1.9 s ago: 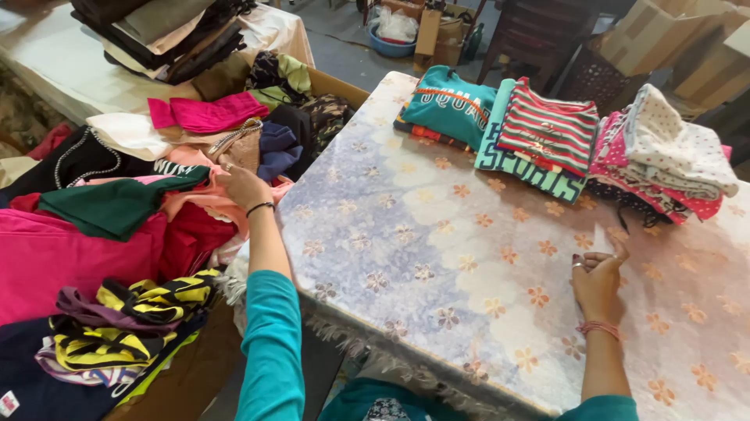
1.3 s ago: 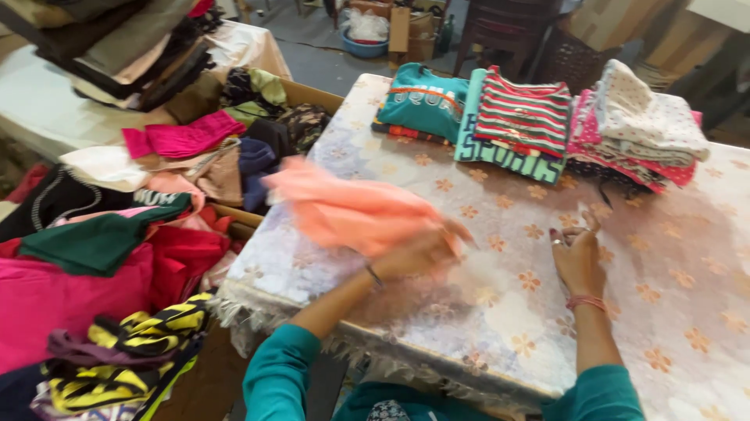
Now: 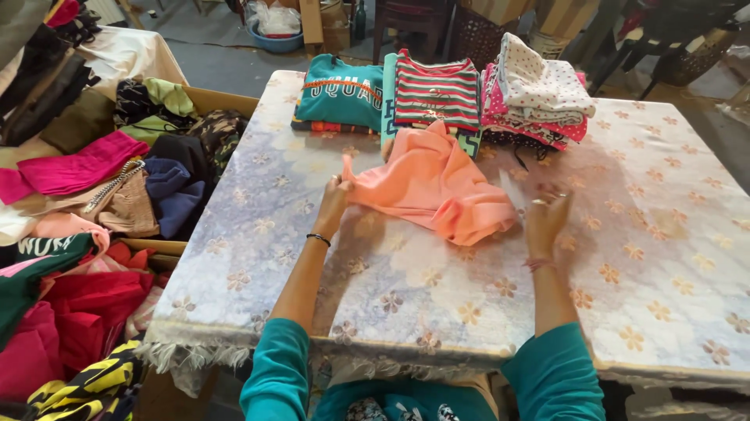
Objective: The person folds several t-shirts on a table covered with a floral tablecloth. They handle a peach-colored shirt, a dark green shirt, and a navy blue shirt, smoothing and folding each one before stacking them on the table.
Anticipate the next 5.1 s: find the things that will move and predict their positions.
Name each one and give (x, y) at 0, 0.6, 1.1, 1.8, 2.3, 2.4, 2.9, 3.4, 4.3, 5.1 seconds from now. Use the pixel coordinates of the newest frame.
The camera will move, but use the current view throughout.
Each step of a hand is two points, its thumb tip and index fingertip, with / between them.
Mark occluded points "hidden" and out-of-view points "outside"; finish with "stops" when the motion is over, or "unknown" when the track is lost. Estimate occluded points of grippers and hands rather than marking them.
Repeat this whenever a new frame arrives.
peach t-shirt with cartoon L print: (431, 187) (438, 168) (430, 190) (435, 249) (427, 273) (427, 272) (430, 271) (431, 273) (420, 204) (446, 225)
left hand: (352, 181)/(353, 177) (289, 152)/(296, 151) (303, 157)/(312, 151) (368, 176)/(351, 170) (405, 210)/(379, 173) (404, 216)/(382, 177) (407, 226)/(409, 205) (420, 205)/(404, 189) (412, 208)/(390, 176) (383, 275)/(378, 250)
right hand: (542, 192)/(548, 182) (606, 192)/(596, 192) (583, 199)/(581, 193) (508, 200)/(524, 178) (435, 250)/(424, 226) (432, 251)/(422, 228) (467, 224)/(459, 215) (515, 215)/(523, 200) (498, 206)/(523, 181) (559, 303)/(564, 280)

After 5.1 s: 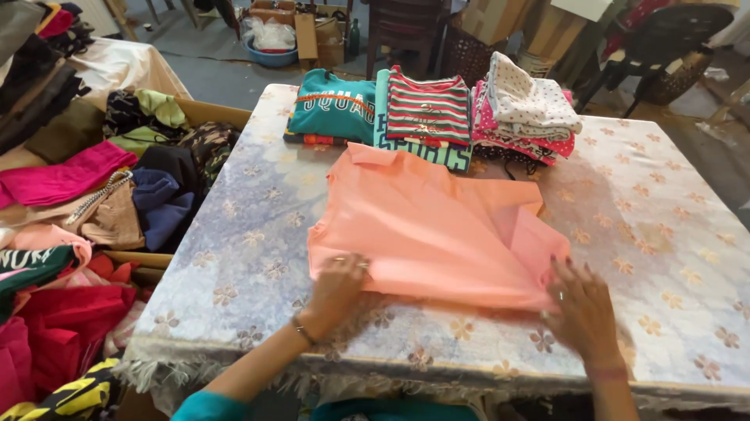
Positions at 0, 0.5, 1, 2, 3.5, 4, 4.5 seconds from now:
peach t-shirt with cartoon L print: (434, 232) (438, 258) (443, 238) (436, 247) (435, 258) (440, 248) (427, 249)
left hand: (371, 283)/(365, 259) (298, 334)/(321, 318) (316, 241)/(310, 235) (349, 219)/(342, 215) (329, 192)/(327, 183) (330, 180)/(328, 169) (547, 324)/(538, 280)
right hand: (546, 308)/(550, 286) (570, 343)/(562, 330) (577, 286)/(586, 274) (534, 274)/(527, 259) (524, 241)/(518, 222) (532, 223)/(549, 216) (549, 227)/(551, 223)

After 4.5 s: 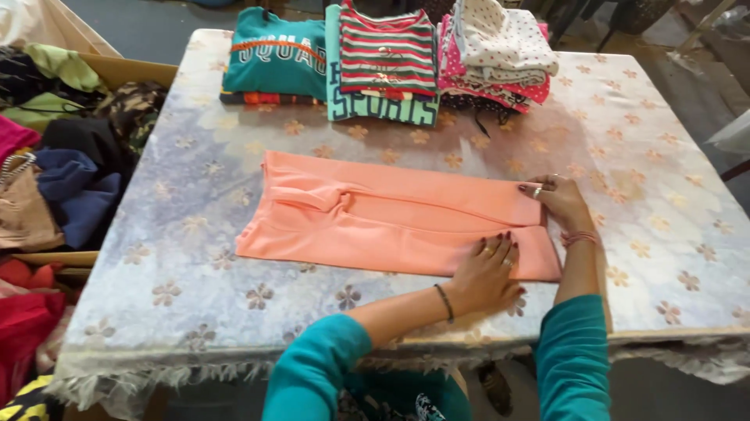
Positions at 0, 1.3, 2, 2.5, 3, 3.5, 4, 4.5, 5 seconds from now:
peach t-shirt with cartoon L print: (398, 218) (334, 193) (336, 193) (367, 191) (388, 207) (388, 205) (394, 41) (390, 33) (382, 46)
left hand: (522, 290)/(513, 246) (274, 218)/(262, 203) (240, 202)/(249, 190) (296, 199)/(293, 165) (353, 180)/(333, 158) (360, 186)/(363, 158) (361, 43)/outside (351, 61)/(344, 29) (343, 108)/(342, 85)
right hand: (524, 187)/(526, 183) (291, 134)/(290, 134) (289, 217)/(272, 182) (402, 155)/(387, 138) (436, 173)/(442, 156) (419, 200)/(422, 163) (422, 57)/(435, 11) (429, 53)/(431, 31) (413, 124)/(436, 86)

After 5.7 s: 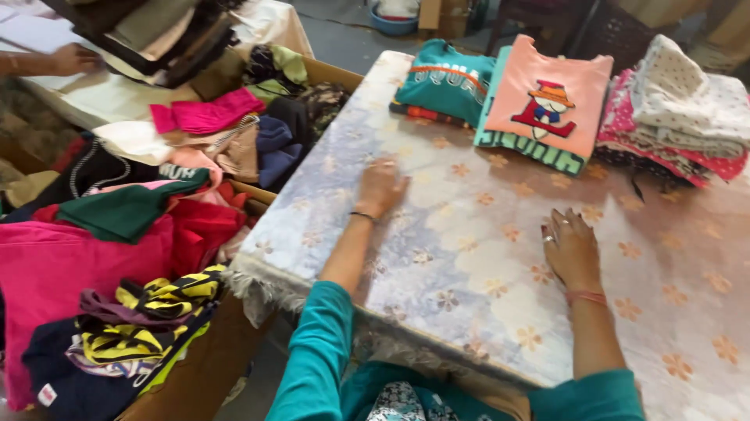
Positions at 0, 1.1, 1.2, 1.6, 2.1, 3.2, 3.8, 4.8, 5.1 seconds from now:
dark green donut-print t-shirt: (117, 210) (117, 210) (117, 210) (239, 194) (495, 225) (497, 274) (491, 299) (500, 260) (506, 246)
left hand: (409, 178)/(394, 157) (348, 175)/(350, 165) (278, 172)/(273, 161) (202, 203)/(199, 210) (580, 242)/(594, 226) (402, 228)/(402, 201) (435, 186)/(436, 173) (434, 155)/(436, 150) (396, 154)/(407, 151)
right hand: (547, 228)/(554, 212) (550, 227)/(559, 214) (548, 230)/(557, 216) (549, 229)/(561, 213) (589, 230)/(572, 217) (690, 345)/(700, 336) (622, 275)/(629, 265) (664, 249)/(664, 237) (688, 251)/(670, 237)

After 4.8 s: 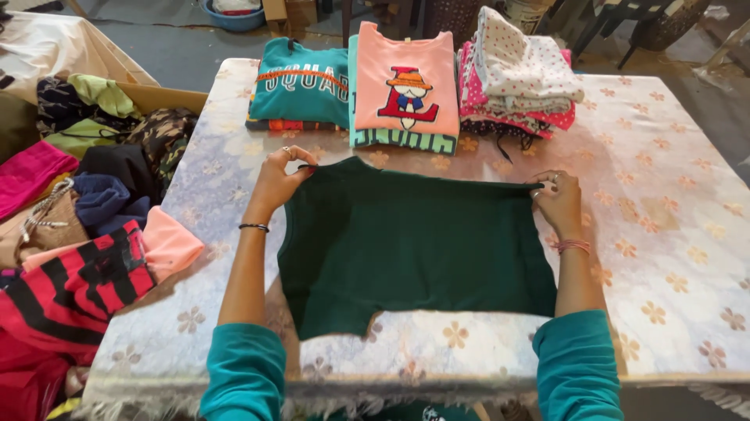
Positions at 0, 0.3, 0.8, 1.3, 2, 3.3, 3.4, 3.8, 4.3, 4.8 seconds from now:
dark green donut-print t-shirt: (410, 246) (412, 229) (419, 231) (420, 243) (428, 244) (425, 227) (423, 228) (413, 223) (428, 222) (359, 224)
left hand: (308, 167)/(309, 162) (271, 175)/(282, 167) (318, 169)/(315, 166) (369, 187)/(354, 160) (334, 331)/(342, 295) (379, 286)/(345, 238) (420, 296)/(397, 245) (562, 292)/(542, 277) (543, 257)/(544, 252) (304, 255)/(308, 249)
right hand: (536, 190)/(533, 180) (553, 186)/(538, 178) (520, 174)/(524, 172) (487, 189)/(495, 169) (548, 316)/(543, 285) (555, 216)/(565, 205) (551, 200)/(555, 192) (534, 194)/(539, 188) (548, 162)/(545, 159) (324, 163)/(326, 150)

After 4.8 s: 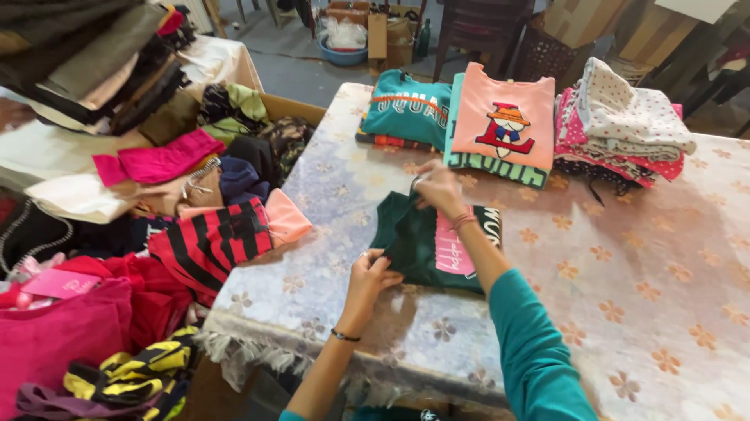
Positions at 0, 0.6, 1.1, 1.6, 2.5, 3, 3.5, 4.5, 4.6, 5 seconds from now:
dark green donut-print t-shirt: (437, 242) (439, 242) (455, 240) (544, 255) (510, 254) (512, 254) (519, 251) stops
left hand: (387, 258)/(390, 255) (388, 263)/(365, 247) (379, 267)/(369, 243) (434, 215)/(426, 202) (449, 225)/(440, 218) (454, 236)/(445, 219) (461, 231)/(456, 214) (475, 223)/(453, 191) (474, 230)/(450, 196) (417, 190)/(411, 201)
right hand: (417, 182)/(419, 172) (409, 211)/(405, 198) (407, 270)/(395, 245) (570, 205)/(556, 187) (545, 249)/(553, 267) (564, 247)/(558, 243) (554, 242)/(574, 228) (520, 235)/(540, 207) (528, 244)/(547, 213) (570, 242)/(565, 242)

